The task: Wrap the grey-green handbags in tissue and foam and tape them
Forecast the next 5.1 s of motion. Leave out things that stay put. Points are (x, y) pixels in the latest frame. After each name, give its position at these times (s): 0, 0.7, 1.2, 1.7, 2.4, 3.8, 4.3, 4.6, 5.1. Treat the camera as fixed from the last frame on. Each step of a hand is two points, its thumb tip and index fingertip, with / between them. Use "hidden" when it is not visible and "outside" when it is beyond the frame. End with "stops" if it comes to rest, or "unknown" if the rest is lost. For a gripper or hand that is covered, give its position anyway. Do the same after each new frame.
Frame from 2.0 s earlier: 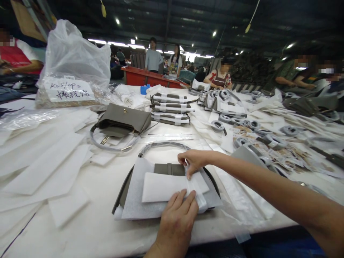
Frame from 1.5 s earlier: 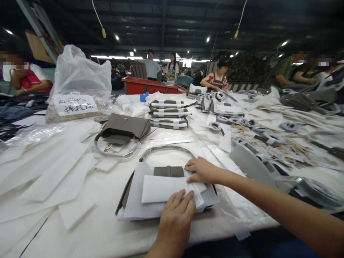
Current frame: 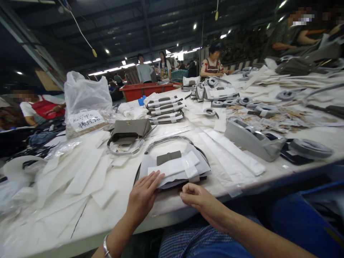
grey-green handbag wrapped in tissue and foam: (172, 167) (157, 154) (161, 150) (189, 148) (186, 167) stops
left hand: (157, 187)/(163, 175) (146, 177)/(138, 163) (148, 174)/(142, 160) (171, 174)/(177, 165) (181, 186)/(189, 180) (170, 185)/(175, 175) (173, 187)/(180, 177) stops
right hand: (180, 196)/(186, 197) (210, 176)/(207, 165) (185, 178)/(186, 162) (185, 205)/(173, 199) unknown

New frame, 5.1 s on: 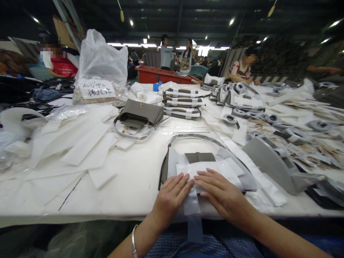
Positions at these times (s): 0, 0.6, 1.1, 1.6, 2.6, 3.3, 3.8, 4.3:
long white tissue strip: (193, 211) (192, 222) (194, 227) (196, 226) (193, 227) (203, 205) (187, 177) (186, 172)
right hand: (203, 195)/(192, 184) (201, 236)/(186, 232) (206, 257)/(190, 253) (203, 210)/(201, 198) (206, 231)/(190, 227) (211, 196)/(200, 196) (188, 169)/(189, 167) (185, 160)/(188, 158)

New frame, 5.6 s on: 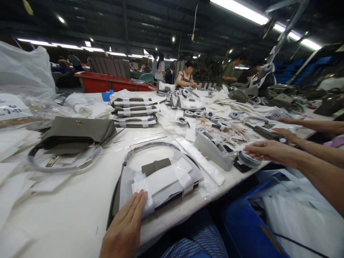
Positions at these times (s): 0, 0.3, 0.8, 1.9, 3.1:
right hand: (243, 148)/(244, 150) (239, 160)/(237, 162) (213, 178)/(210, 178) (139, 187)/(141, 177) (131, 174)/(138, 174)

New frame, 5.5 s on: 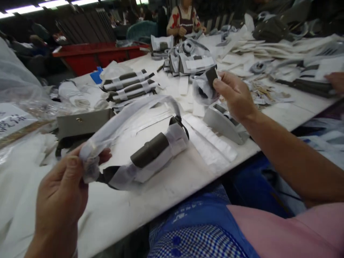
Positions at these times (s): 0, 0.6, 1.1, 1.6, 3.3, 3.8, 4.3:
grey-green handbag wrapped in tissue and foam: (150, 158) (154, 166) (149, 189) (144, 212) (158, 155) hidden hidden
coiled tissue-wrapped strap: hidden (189, 164) (199, 153) (113, 185) (120, 130) hidden hidden
small brown-and-white paper strip: hidden hidden hidden hidden hidden (243, 105) (258, 94)
left hand: (80, 153)/(93, 145) (62, 135)/(84, 141) (81, 168)/(107, 170) (97, 163)/(117, 150) (109, 150)/(97, 132) unknown

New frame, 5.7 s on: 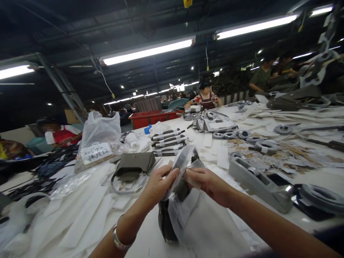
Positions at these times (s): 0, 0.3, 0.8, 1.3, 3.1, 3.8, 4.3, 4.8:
grey-green handbag wrapped in tissue and foam: (180, 204) (181, 201) (181, 200) (183, 200) (201, 179) (183, 202) (181, 202) (180, 202)
coiled tissue-wrapped strap: (176, 179) (179, 179) (179, 182) (180, 181) hidden (167, 186) stops
small brown-and-white paper strip: (189, 178) (177, 166) (175, 163) (182, 169) hidden (171, 180) stops
left hand: (180, 170)/(182, 175) (180, 171)/(183, 173) (179, 167)/(161, 153) (180, 170)/(179, 168) (181, 188)/(179, 170) (183, 176)/(179, 172) (182, 178)/(177, 172) (181, 178)/(176, 173)
right hand: (186, 171)/(179, 175) (183, 168)/(177, 169) (181, 167)/(177, 167) (191, 173)/(184, 167) (184, 181)/(186, 182) (224, 169)/(221, 165) (274, 173)/(275, 183) (293, 194)/(298, 198)

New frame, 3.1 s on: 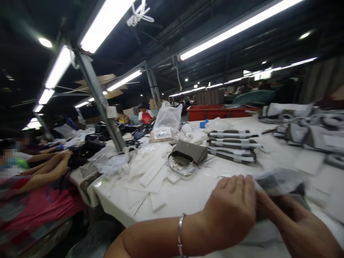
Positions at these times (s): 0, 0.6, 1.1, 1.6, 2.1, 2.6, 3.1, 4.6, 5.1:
grey-green handbag wrapped in tissue and foam: (274, 208) (233, 215) (230, 213) (229, 213) (235, 214) (240, 222) (243, 221) (233, 215) (236, 214)
coiled tissue-wrapped strap: hidden (217, 188) (216, 189) (214, 188) (224, 190) (238, 194) (244, 200) (217, 192) (213, 194)
small brown-and-white paper strip: hidden (222, 184) (222, 186) (220, 186) (233, 188) (248, 191) (254, 199) (231, 187) (224, 187)
left hand: (249, 201)/(251, 179) (256, 190)/(246, 182) (252, 190)/(241, 181) (249, 190)/(239, 180) (253, 191)/(247, 182) (256, 195)/(255, 188) (260, 203)/(261, 196) (237, 199)/(233, 182) unknown
right hand: (255, 195)/(255, 198) outside outside unknown

